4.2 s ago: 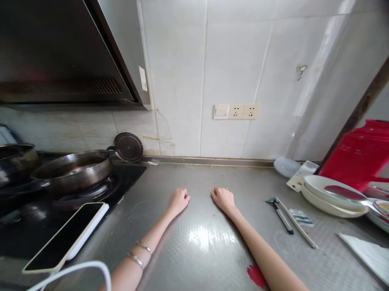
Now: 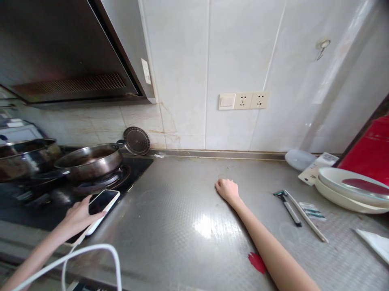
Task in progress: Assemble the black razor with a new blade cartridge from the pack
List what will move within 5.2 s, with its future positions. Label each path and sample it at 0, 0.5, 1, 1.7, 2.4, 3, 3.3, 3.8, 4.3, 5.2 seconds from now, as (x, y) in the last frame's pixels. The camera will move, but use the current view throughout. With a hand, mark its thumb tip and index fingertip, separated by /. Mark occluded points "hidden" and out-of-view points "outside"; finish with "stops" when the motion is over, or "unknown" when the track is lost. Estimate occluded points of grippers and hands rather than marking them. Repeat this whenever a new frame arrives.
black and silver razor handle: (289, 209) (289, 209) (289, 209) (289, 207) (230, 189) (208, 191) (208, 195) stops
white toothbrush: (306, 217) (306, 217) (306, 217) (306, 217) (306, 217) (306, 217) (306, 217) (304, 211) (242, 196) (216, 199)
dark razor blade cartridge: (279, 193) (279, 193) (279, 193) (280, 192) (225, 177) (206, 183) stops
right hand: (219, 183)/(220, 187) (219, 183)/(220, 187) (237, 180)/(238, 182) (292, 212)/(293, 214) (234, 195)/(233, 195) (211, 197)/(211, 198) (255, 200)/(252, 199) (304, 216)/(306, 219) (244, 201)/(244, 207) (230, 197)/(231, 199)

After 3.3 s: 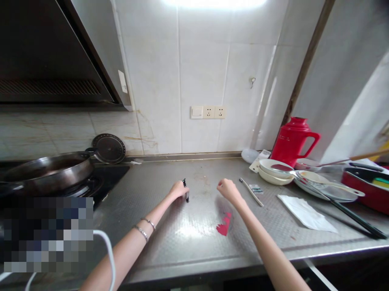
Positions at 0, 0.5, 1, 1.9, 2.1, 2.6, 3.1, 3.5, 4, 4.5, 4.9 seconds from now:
white toothbrush: (252, 192) (249, 188) (211, 185) (192, 194) stops
clear plastic cartridge pack: (257, 189) (257, 189) (257, 189) (257, 189) (256, 189) (256, 188) (254, 195) (252, 193) (243, 189) (199, 187) (197, 188)
teal razor blade cartridge: (257, 189) (257, 189) (257, 189) (257, 189) (256, 189) (256, 188) (254, 195) (253, 194) (243, 189) (199, 186) (198, 188)
left hand: (187, 190)/(185, 194) (187, 190)/(184, 194) (186, 190)/(183, 196) (187, 189)/(182, 196) (186, 185)/(181, 193) (199, 183)/(197, 188) (184, 186)/(183, 191) (185, 185)/(184, 190) (181, 188)/(181, 192) (174, 187)/(175, 190) (171, 186)/(171, 188)
right hand: (221, 188)/(219, 189) (252, 194)/(254, 196) (213, 191)/(214, 196) (203, 189)/(204, 191) (236, 186)/(230, 179) (263, 193)/(253, 183) (249, 188)/(242, 178) (261, 198)/(249, 189) (248, 194)/(243, 187) (204, 191)/(199, 184) (203, 185)/(204, 182)

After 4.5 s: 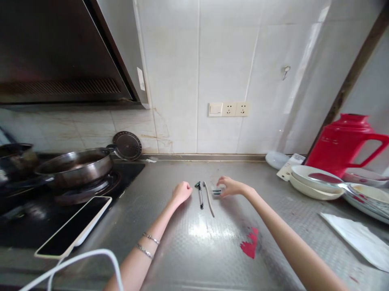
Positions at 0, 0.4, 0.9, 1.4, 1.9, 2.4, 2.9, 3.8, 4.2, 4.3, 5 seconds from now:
black and silver razor handle: (201, 196) (201, 196) (201, 196) (201, 196) (200, 196) (188, 185) (187, 185) (191, 179) stops
dark razor blade cartridge: (198, 184) (198, 184) (198, 184) (198, 184) (199, 183) (189, 172) (191, 177) (194, 171) stops
left hand: (189, 189)/(190, 192) (186, 187)/(186, 190) (181, 184)/(180, 187) (186, 184)/(184, 189) (202, 190)/(199, 193) (190, 177)/(192, 180) (189, 177)/(190, 182) (193, 173)/(194, 181) stops
right hand: (222, 197)/(216, 188) (222, 190)/(222, 186) (232, 186)/(235, 193) (233, 186)/(235, 193) (233, 186)/(235, 192) (232, 186)/(235, 193) (233, 186)/(235, 193) (209, 171)/(207, 175) (196, 170)/(194, 173) stops

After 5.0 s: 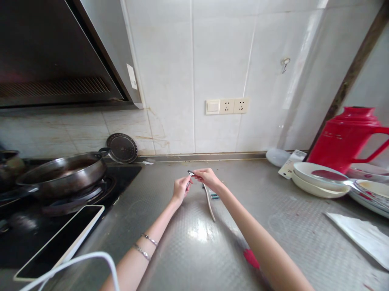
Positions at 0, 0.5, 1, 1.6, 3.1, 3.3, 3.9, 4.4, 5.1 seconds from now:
black and silver razor handle: (188, 183) (187, 180) (188, 179) (188, 179) (182, 175) (184, 176) (189, 183) (188, 180) (191, 179)
white toothbrush: (209, 203) (209, 203) (209, 203) (209, 203) (209, 203) (209, 203) (209, 203) (204, 193) (208, 173)
dark razor blade cartridge: (191, 172) (190, 171) (191, 170) (190, 171) (195, 168) (196, 170) (194, 179) (192, 187) (192, 187)
left hand: (190, 176)/(192, 184) (190, 175)/(191, 182) (189, 175)/(192, 182) (189, 175)/(192, 183) (185, 176)/(186, 183) (184, 174)/(188, 179) (193, 176)/(192, 175) (194, 177)/(193, 176) (196, 180)/(195, 180)
right hand: (193, 173)/(192, 175) (193, 172)/(191, 173) (193, 171)/(192, 172) (193, 171)/(192, 172) (198, 167)/(196, 171) (199, 171)/(197, 172) (202, 182)/(202, 183) (211, 195)/(209, 195) (218, 176)/(210, 170)

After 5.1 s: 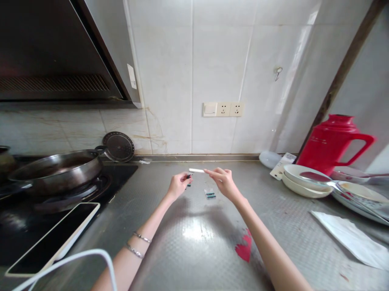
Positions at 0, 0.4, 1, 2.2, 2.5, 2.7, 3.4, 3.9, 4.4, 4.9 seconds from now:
black and silver razor handle: (188, 178) (188, 178) (190, 185) (195, 188) (193, 185) (193, 186) (192, 179) (187, 171) (192, 184) (191, 177)
white toothbrush: (204, 171) (202, 173) (209, 172) (200, 182) (200, 183) (203, 177) (200, 187) (217, 183) (209, 179) (211, 177)
left hand: (192, 179)/(191, 179) (193, 180)/(192, 180) (197, 177)/(194, 180) (200, 181)/(199, 184) (197, 177)/(196, 180) (197, 178)/(196, 180) (195, 179)/(197, 177) (193, 176)/(194, 175) (199, 179)/(197, 181) (196, 177)/(197, 177)
right hand: (214, 175)/(206, 170) (212, 176)/(205, 171) (215, 174)/(209, 171) (203, 190)/(199, 178) (204, 194)/(199, 181) (204, 192)/(201, 178) (208, 190)/(201, 184) (220, 187)/(216, 183) (215, 182)/(212, 178) (215, 182)/(213, 172)

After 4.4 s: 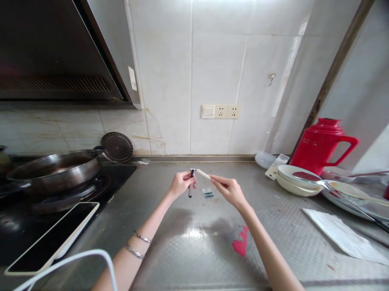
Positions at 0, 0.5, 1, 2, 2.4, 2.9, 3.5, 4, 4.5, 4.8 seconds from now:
black and silver razor handle: (191, 184) (189, 177) (190, 178) (190, 176) (187, 180) (186, 176) (184, 175) (185, 173) (187, 176) (187, 176)
white toothbrush: (208, 177) (209, 175) (200, 183) (203, 177) (204, 177) (201, 179) (198, 183) (198, 199) (199, 210) (199, 210)
left hand: (198, 179)/(195, 180) (195, 177)/(195, 177) (193, 178)/(193, 173) (194, 175)/(196, 180) (191, 173)/(194, 177) (193, 175)/(194, 180) (190, 173)/(190, 180) (190, 173)/(191, 175) (193, 175)/(194, 178) (192, 175)/(193, 179)
right hand: (213, 181)/(210, 177) (213, 181)/(211, 172) (198, 190)/(199, 181) (209, 186)/(205, 178) (209, 186)/(205, 177) (204, 190)/(202, 178) (201, 192)/(200, 180) (198, 202)/(200, 205) (212, 191)/(208, 192) (211, 193)/(208, 194)

